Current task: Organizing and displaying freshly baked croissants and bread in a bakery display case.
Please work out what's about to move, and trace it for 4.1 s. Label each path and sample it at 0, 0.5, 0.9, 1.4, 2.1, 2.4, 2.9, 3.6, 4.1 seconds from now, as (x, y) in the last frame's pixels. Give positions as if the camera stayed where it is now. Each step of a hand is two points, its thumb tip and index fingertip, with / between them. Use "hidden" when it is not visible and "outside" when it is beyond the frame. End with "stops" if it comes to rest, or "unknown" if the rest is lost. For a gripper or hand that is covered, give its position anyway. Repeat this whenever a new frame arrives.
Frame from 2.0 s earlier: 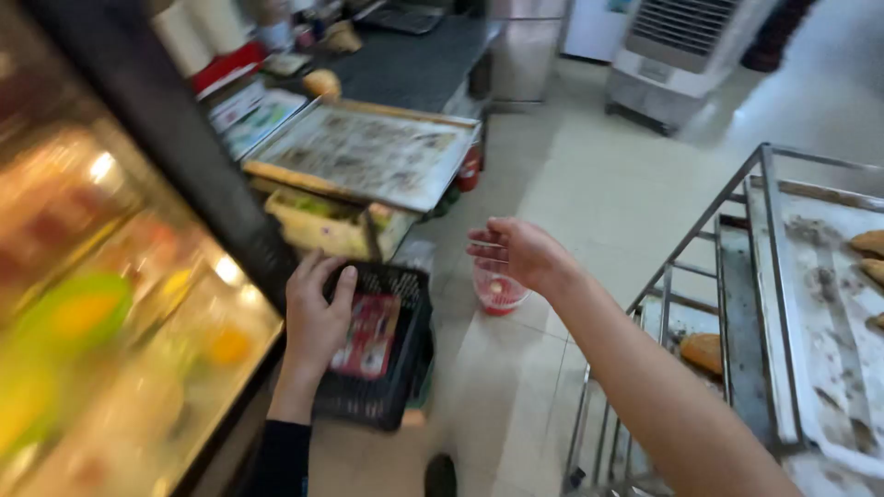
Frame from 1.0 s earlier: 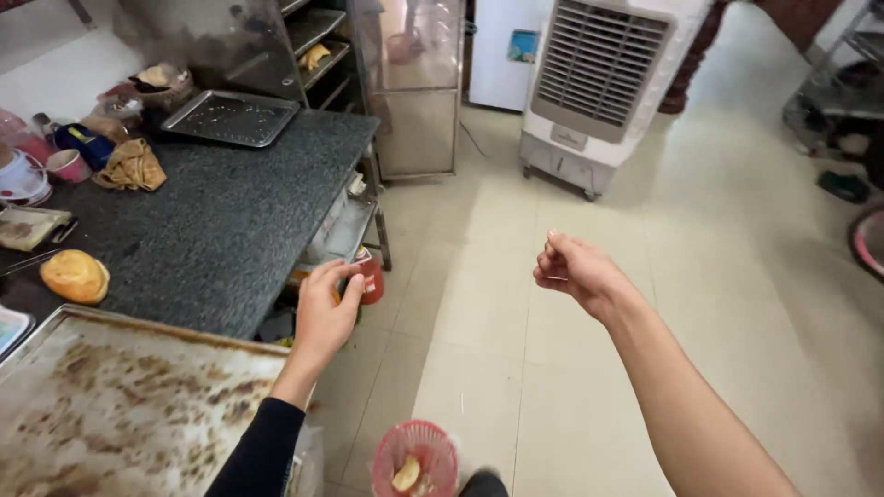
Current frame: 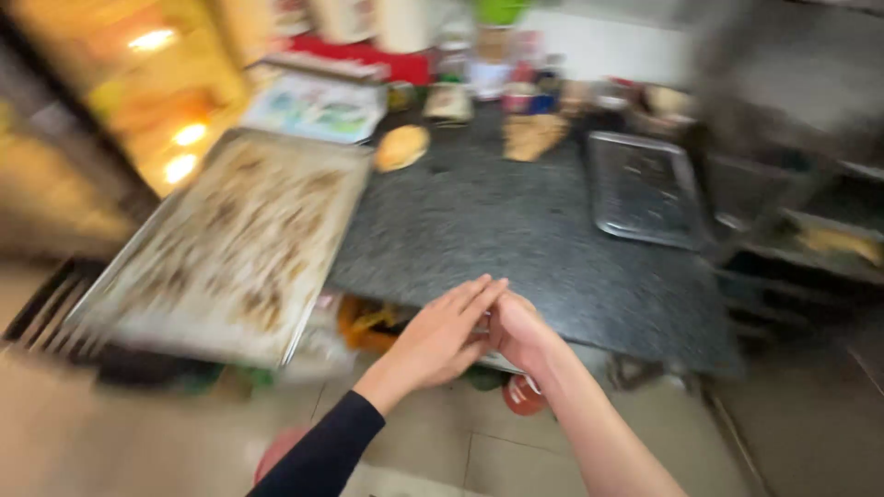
large stained baking sheet: outside outside outside outside hidden hidden outside (228, 322) (234, 241)
golden croissant: outside outside outside outside hidden hidden outside (186, 356) (186, 253)
golden croissant: outside outside outside hidden hidden hidden outside (232, 279) (226, 197)
golden croissant: outside outside outside hidden hidden hidden outside (266, 218) (269, 164)
left hand: (491, 337)/(501, 284) outside outside outside outside unknown
right hand: (487, 289)/(465, 290) (289, 423)/(279, 445) outside outside outside outside outside (364, 302)/(355, 313) (313, 242)/(310, 244)

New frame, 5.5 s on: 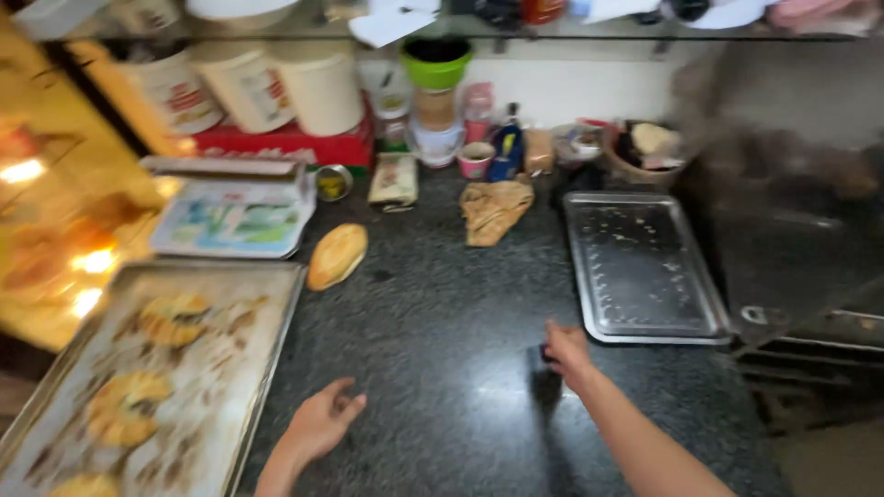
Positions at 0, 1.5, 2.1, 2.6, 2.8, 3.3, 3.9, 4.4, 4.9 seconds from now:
long white cling film box: (228, 177) (227, 175) (161, 154) (125, 181) (124, 175) (182, 171) (225, 186) (297, 202) (297, 202)
white plastic tray with printed picture: (232, 221) (232, 221) (232, 221) (243, 206) (232, 200) (373, 180) (458, 207) (563, 260) (621, 295)
left hand: (363, 401)/(348, 382) (256, 182)/(274, 150) (187, 161)/(213, 132) (146, 187)/(171, 152) (147, 187)/(171, 145) (202, 170)/(225, 147) (249, 193)/(268, 164) (427, 188)/(437, 161) (502, 238)/(504, 191)
right hand: (547, 322)/(546, 332) (429, 234)/(424, 242) (311, 195)/(312, 202) (284, 205)/(291, 206) (268, 194)/(281, 191) (442, 173)/(460, 168) (531, 223)/(543, 239) (645, 295)/(655, 317) (707, 354)/(712, 366)

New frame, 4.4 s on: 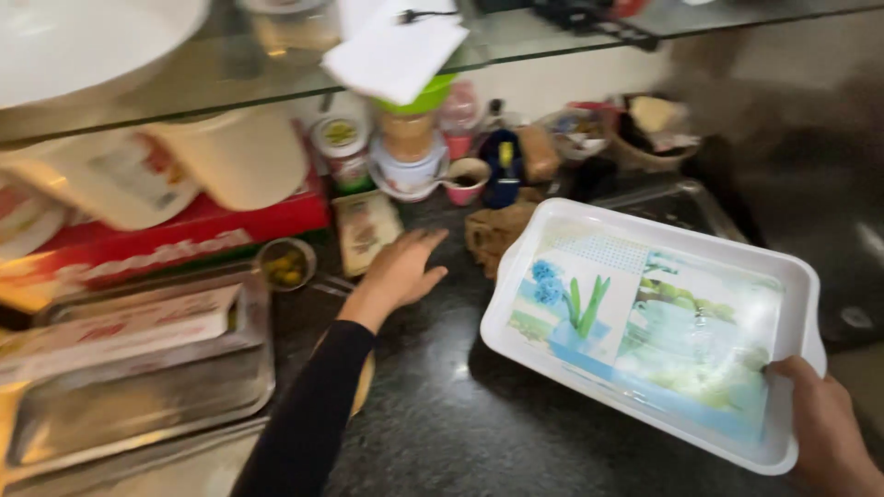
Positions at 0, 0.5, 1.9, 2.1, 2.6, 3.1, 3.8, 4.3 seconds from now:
white plastic tray with printed picture: (652, 331) (721, 353) outside outside outside outside outside outside
orange checked cloth: (497, 232) (519, 261) (496, 381) (496, 381) (494, 381) (816, 426) (740, 366) outside
shiny steel tray with crumbs: (670, 210) (670, 210) (845, 344) outside hidden hidden hidden hidden
left hand: (442, 271)/(443, 227) (534, 293)/(522, 233) (697, 409)/(691, 404) (699, 452)/(693, 448) (555, 424)/(552, 348) outside (806, 417)/(768, 397) outside
right hand: (777, 364)/(777, 376) (856, 415)/(845, 414) outside outside outside outside outside outside

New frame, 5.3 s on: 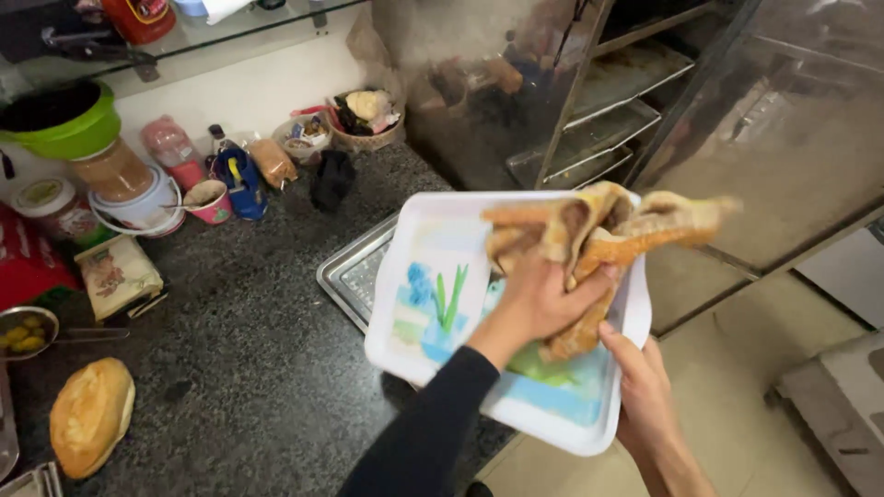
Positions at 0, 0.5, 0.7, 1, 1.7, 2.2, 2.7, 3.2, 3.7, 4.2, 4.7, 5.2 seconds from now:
golden croissant: hidden hidden hidden hidden hidden outside outside outside outside outside (184, 495) (184, 495)
white plastic tray with printed picture: (504, 318) (571, 287) (577, 239) (513, 224) (280, 419) (292, 470) (284, 466) stops
orange checked cloth: (587, 248) (450, 225) (422, 285) (288, 269) (234, 275) stops
left hand: (611, 272)/(596, 245) (463, 240)/(446, 218) (412, 294)/(394, 265) (276, 289)/(249, 258) (144, 478)/(149, 473) outside outside outside outside outside outside outside
right hand: (616, 329)/(596, 317) (669, 314)/(663, 290) (652, 269)/(642, 241) (596, 249)/(590, 218) (374, 343)/(381, 339) (367, 386)/(376, 360) outside/(161, 494) outside outside (166, 476)/(166, 483) (201, 422)/(210, 420) outside

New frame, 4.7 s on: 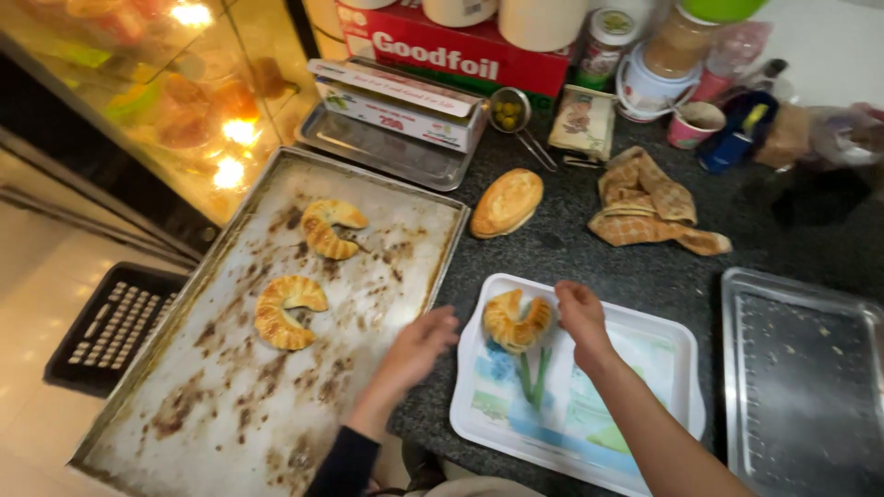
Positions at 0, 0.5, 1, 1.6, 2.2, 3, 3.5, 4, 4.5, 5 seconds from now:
golden croissant: (289, 312) (293, 311) (293, 311) (544, 309) (579, 340) (585, 334) stops
golden croissant: (333, 228) (333, 228) (333, 228) (333, 228) (333, 228) (334, 231) (338, 232) (471, 225) (664, 360) (652, 363)
left hand: (448, 323)/(451, 310) (260, 267)/(260, 274) (260, 278)/(264, 281) (514, 328)/(507, 300) (560, 361)/(546, 337) (301, 192)/(301, 194) (316, 191)/(320, 201) (432, 220)/(434, 209) (647, 373)/(642, 368) (630, 383)/(608, 365)
right hand: (558, 285)/(555, 287) (392, 287)/(383, 295) (326, 319)/(315, 327) (597, 300)/(575, 292) (627, 325)/(615, 323) (390, 268)/(381, 272) (363, 244)/(349, 251) (520, 221)/(508, 214) (709, 346)/(698, 338) (697, 359)/(685, 349)

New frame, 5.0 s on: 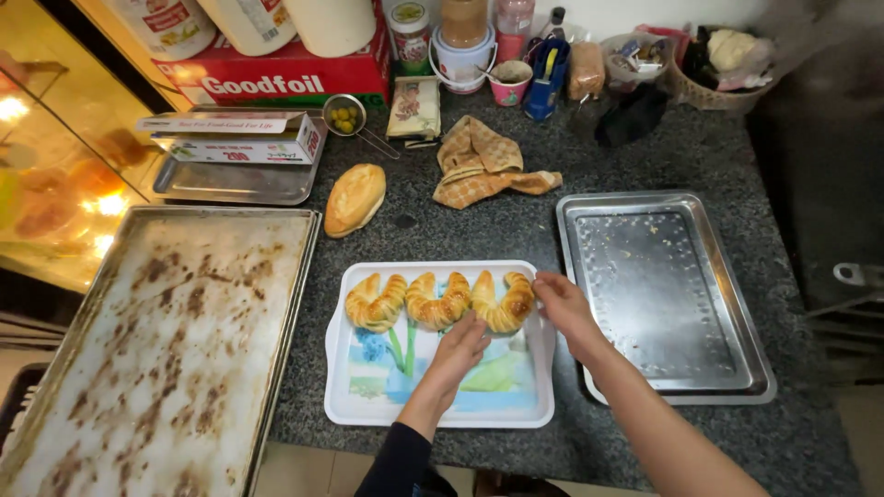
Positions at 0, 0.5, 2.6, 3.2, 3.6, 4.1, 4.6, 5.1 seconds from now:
metal box with slot and handle: hidden hidden (715, 306) (742, 322) (766, 360) outside outside outside
left hand: (479, 324)/(473, 316) (590, 423)/(569, 362) (699, 279)/(716, 278) (756, 314)/(739, 307) (787, 351)/(769, 345) outside outside outside
right hand: (538, 285)/(533, 279) (566, 345)/(545, 331) outside/(872, 480) outside/(842, 481) outside/(848, 493) outside outside outside

